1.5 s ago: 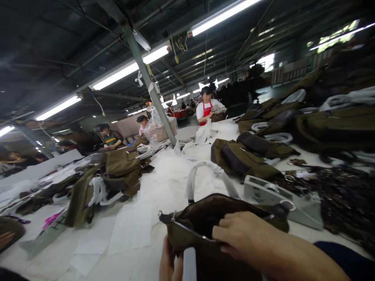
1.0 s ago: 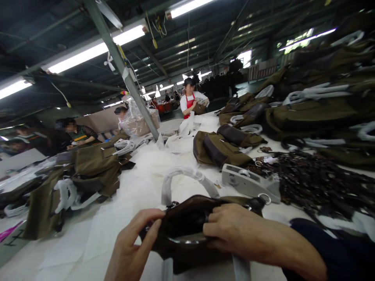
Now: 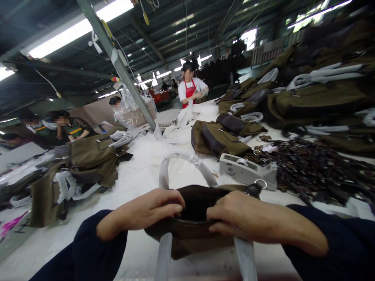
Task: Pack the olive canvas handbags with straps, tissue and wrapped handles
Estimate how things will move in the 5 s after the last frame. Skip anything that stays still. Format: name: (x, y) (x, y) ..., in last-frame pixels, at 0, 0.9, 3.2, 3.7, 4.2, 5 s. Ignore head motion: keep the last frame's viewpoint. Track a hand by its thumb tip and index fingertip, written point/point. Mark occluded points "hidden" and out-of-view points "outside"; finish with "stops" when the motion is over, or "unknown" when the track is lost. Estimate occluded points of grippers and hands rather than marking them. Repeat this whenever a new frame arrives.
olive canvas handbag with wrapped handles: (196, 221) (192, 226) (190, 218) (193, 219) (197, 221) (185, 226)
leopard-print charm with braided cord: hidden hidden (206, 201) (206, 201) (206, 201) (197, 209)
left hand: (181, 206)/(185, 212) (145, 199)/(148, 194) unknown
right hand: (215, 230)/(217, 230) (220, 215)/(211, 213) (192, 250)/(179, 232) unknown

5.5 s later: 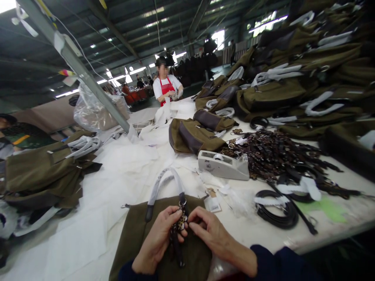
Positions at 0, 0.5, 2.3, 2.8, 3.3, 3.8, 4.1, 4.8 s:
leopard-print charm with braided cord: (180, 224) (180, 222) (179, 220) (181, 219) (181, 221) (178, 221) (178, 232) (180, 223)
left hand: (183, 209)/(183, 212) (181, 210)/(182, 220) (175, 210)/(182, 218) (172, 214)/(180, 219) (175, 213)/(182, 217) (178, 212)/(182, 218) (182, 217)/(184, 217) (178, 213)/(181, 217)
right hand: (191, 225)/(189, 226) (235, 217)/(235, 220) (223, 245)/(218, 250) unknown

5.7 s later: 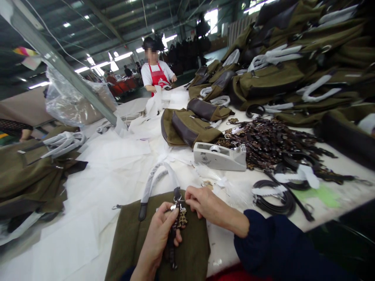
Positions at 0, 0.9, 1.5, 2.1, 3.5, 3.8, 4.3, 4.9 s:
leopard-print charm with braided cord: (179, 219) (181, 220) (179, 231) (186, 209) (177, 210) (170, 224) (172, 214) (172, 222)
left hand: (179, 209)/(177, 211) (176, 211)/(175, 209) (176, 220)/(176, 215) (168, 204)/(168, 200) (168, 221)/(170, 212) (177, 205)/(174, 210) (170, 213)/(169, 212) (171, 218)/(169, 229)
right hand: (188, 203)/(188, 205) (188, 208)/(190, 207) (184, 191)/(177, 190) (174, 193)/(179, 193) (180, 217)/(181, 207) (175, 235)/(173, 223) (183, 214)/(178, 214) (184, 210)/(183, 214)

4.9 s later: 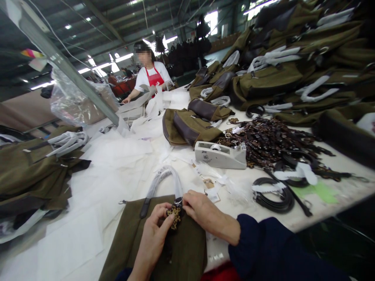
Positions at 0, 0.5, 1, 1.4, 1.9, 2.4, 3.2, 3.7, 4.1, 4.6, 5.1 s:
leopard-print charm with braided cord: (175, 217) (174, 217) (178, 216) (179, 217) (185, 218) (186, 217) (186, 220) (185, 221) (184, 221) (181, 221) (185, 215)
left hand: (174, 213)/(171, 223) (174, 213)/(173, 221) (173, 209)/(176, 208) (169, 207)/(173, 212) (175, 212)/(173, 210) (172, 209)/(169, 208) (170, 210)/(171, 209) (172, 211)/(170, 208) (173, 210)/(171, 209) (173, 214)/(177, 206) (175, 208)/(177, 204)
right hand: (186, 207)/(186, 210) (184, 205)/(184, 209) (184, 203)/(182, 207) (179, 204)/(176, 205) (184, 205)/(187, 208) (187, 208)/(190, 210) (186, 211)/(189, 213) (184, 210)/(187, 212) (180, 209)/(182, 212) (181, 206)/(180, 207) (181, 205)/(186, 206)

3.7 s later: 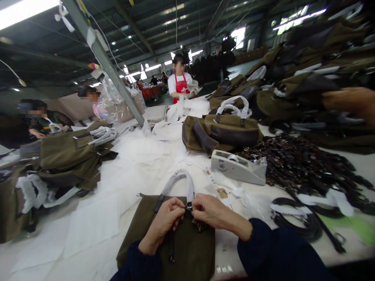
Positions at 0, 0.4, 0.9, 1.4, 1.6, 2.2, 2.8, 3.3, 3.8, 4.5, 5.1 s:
leopard-print charm with braided cord: (196, 223) (195, 223) (192, 223) (196, 219) (196, 218) (195, 220) (198, 220) (194, 220) (198, 214) (203, 217) (208, 220)
left hand: (185, 210)/(183, 208) (186, 210)/(183, 209) (185, 214)/(189, 208) (187, 209)/(189, 206) (187, 209)/(189, 209) (186, 211)/(188, 211) (187, 208)/(190, 203) (192, 201)/(192, 203) (193, 201)/(193, 201) (188, 191)/(186, 195) (196, 201)/(194, 201)
right hand: (196, 213)/(199, 215) (193, 211)/(195, 214) (193, 209)/(192, 209) (192, 208)/(197, 210) (192, 208)/(196, 210) (192, 207)/(195, 206) (195, 205)/(200, 210) (195, 205)/(197, 208) (195, 205)/(200, 207) (200, 201)/(199, 199) (199, 199)/(204, 203)

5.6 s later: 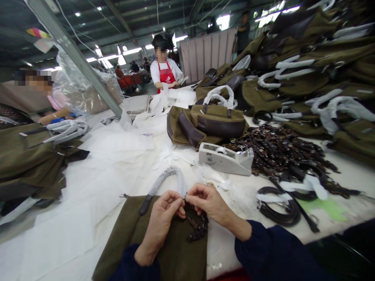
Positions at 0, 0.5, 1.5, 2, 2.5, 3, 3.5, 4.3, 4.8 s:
leopard-print charm with braided cord: (196, 219) (195, 220) (194, 221) (195, 215) (194, 210) (194, 208) (187, 222) (179, 230) (178, 233)
left hand: (182, 199)/(181, 200) (183, 200)/(183, 202) (183, 200)/(182, 205) (189, 207)/(180, 205) (193, 217)/(189, 218) (187, 220)/(185, 215) (182, 222)/(182, 224) (181, 229)/(182, 242) (181, 233)/(189, 246)
right hand: (187, 198)/(189, 200) (185, 196)/(185, 198) (184, 201)/(184, 206) (193, 199)/(186, 190) (194, 199)/(194, 198) (196, 202)/(194, 201) (191, 220)/(189, 216) (180, 224)/(184, 217) (180, 225)/(184, 219)

